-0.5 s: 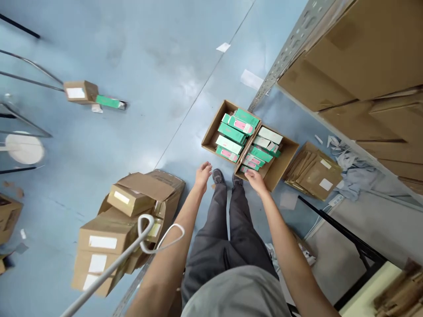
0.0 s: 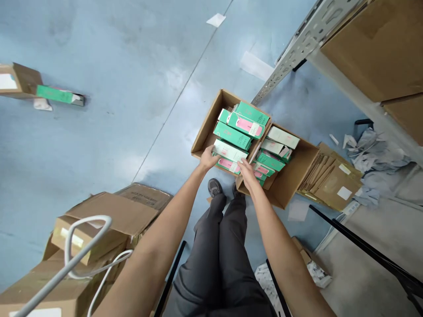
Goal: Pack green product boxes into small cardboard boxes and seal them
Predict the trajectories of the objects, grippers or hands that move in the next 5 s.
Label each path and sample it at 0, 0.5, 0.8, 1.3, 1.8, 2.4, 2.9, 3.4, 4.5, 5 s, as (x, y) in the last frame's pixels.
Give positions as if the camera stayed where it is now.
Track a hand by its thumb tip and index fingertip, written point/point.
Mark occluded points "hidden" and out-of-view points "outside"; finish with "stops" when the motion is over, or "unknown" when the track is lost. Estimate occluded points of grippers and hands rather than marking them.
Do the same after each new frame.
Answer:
green product box with pink picture: (229, 152) (240, 202) (270, 266) outside outside outside outside outside outside outside
left hand: (220, 157)/(216, 146) (234, 216)/(221, 198) outside/(245, 283) outside unknown
right hand: (237, 161)/(238, 157) (256, 198)/(253, 190) (299, 255)/(290, 230) outside/(305, 258) unknown

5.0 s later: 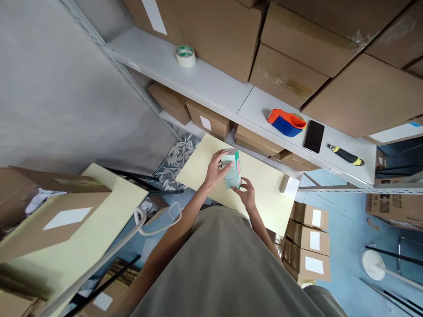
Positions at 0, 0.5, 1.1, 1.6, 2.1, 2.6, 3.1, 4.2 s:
green product box with pink picture: (232, 169) (238, 168) (231, 166) (229, 174) (235, 179) (237, 185) (225, 197) (227, 181)
left hand: (234, 165)/(230, 155) (235, 184)/(230, 171) (225, 184)/(216, 178) (228, 196)/(217, 185) (229, 203)/(223, 198) (230, 208)/(222, 200) (214, 185)/(217, 186) (215, 192)/(212, 189)
right hand: (231, 187)/(240, 179) (236, 187)/(232, 182) (229, 171)/(234, 162) (230, 179)/(242, 164) (241, 182)/(246, 166) (246, 185)/(256, 171) (231, 219)/(230, 214) (239, 170)/(237, 172)

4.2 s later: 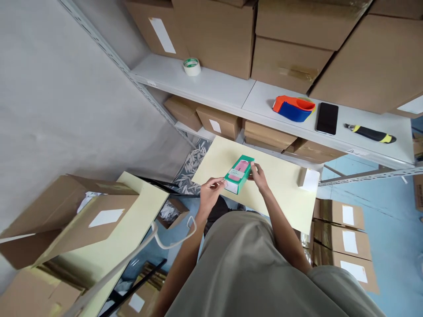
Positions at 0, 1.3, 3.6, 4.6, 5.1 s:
green product box with pink picture: (239, 173) (215, 152) stops
small brown cardboard box: (36, 295) hidden outside outside (53, 230)
left hand: (227, 182)/(225, 180) (205, 162)/(205, 160) (71, 307)/(76, 302) outside (58, 270)/(64, 261)
right hand: (250, 161)/(249, 165) (215, 144)/(226, 144) (54, 313)/(65, 299) outside (122, 231)/(143, 218)

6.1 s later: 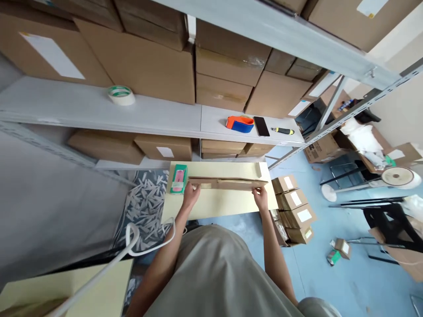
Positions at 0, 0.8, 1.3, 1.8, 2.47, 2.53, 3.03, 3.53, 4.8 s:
small brown cardboard box: (226, 183) (229, 181) (227, 182) (228, 181) (231, 176) (231, 176) (230, 179) (229, 183) (226, 178)
left hand: (200, 185)/(198, 182) (220, 181)/(211, 172) (214, 181)/(208, 172) (211, 188)/(206, 183) (229, 194)/(219, 179) (228, 193)/(219, 179) (217, 180)/(214, 174) (214, 179)/(212, 177) (219, 175)/(207, 167)
right hand: (253, 187)/(254, 187) (253, 176)/(249, 175) (263, 125)/(262, 117) (244, 172)/(243, 169) (243, 188)/(242, 175) (243, 188)/(241, 177) (247, 178)/(247, 168) unknown

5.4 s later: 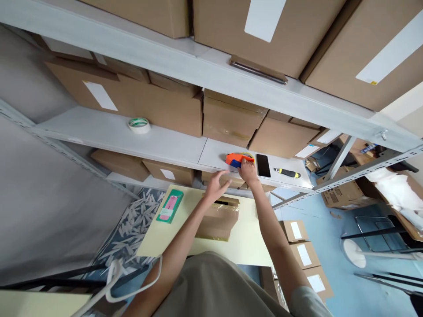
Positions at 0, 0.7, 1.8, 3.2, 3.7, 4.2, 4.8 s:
orange and blue tape dispenser: (239, 161) (229, 210) (240, 221) (237, 211) (237, 212) (240, 212) (243, 210)
left hand: (231, 179)/(230, 172) (221, 221)/(220, 220) unknown
right hand: (237, 166)/(238, 159) (223, 216)/(219, 214) (234, 222)/(246, 226) (233, 214)/(241, 215) (234, 215)/(241, 216) (241, 215)/(243, 217) (245, 214)/(244, 216)

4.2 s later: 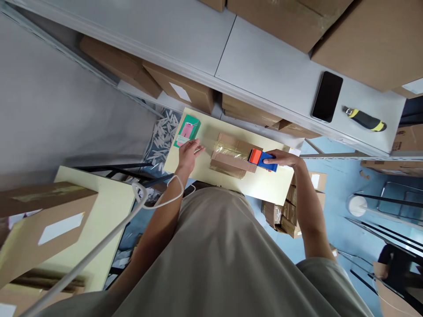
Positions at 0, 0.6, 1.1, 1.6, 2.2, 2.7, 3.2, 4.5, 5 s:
small brown cardboard box: (231, 155) (235, 156) (233, 156) (238, 157) (248, 160) (248, 160) (247, 161) (286, 158) (286, 158)
orange and blue tape dispenser: (262, 159) (267, 158) (266, 160) (266, 161) (281, 167) (284, 171) (275, 170) (277, 67) (277, 67)
left hand: (201, 139)/(196, 143) (213, 138)/(207, 143) (214, 143)/(212, 144) (225, 135)/(226, 134) (232, 139)/(233, 138) (233, 139)/(233, 138) (233, 141)/(233, 137) (285, 117)/(292, 90) (304, 123)/(309, 100)
right hand: (263, 164)/(263, 165) (269, 164)/(265, 164) (268, 165)/(265, 166) (266, 166)/(266, 167) (280, 171)/(282, 172) (276, 174)/(284, 173) (266, 170)/(269, 171) (312, 91)/(332, 80) (314, 100)/(337, 93)

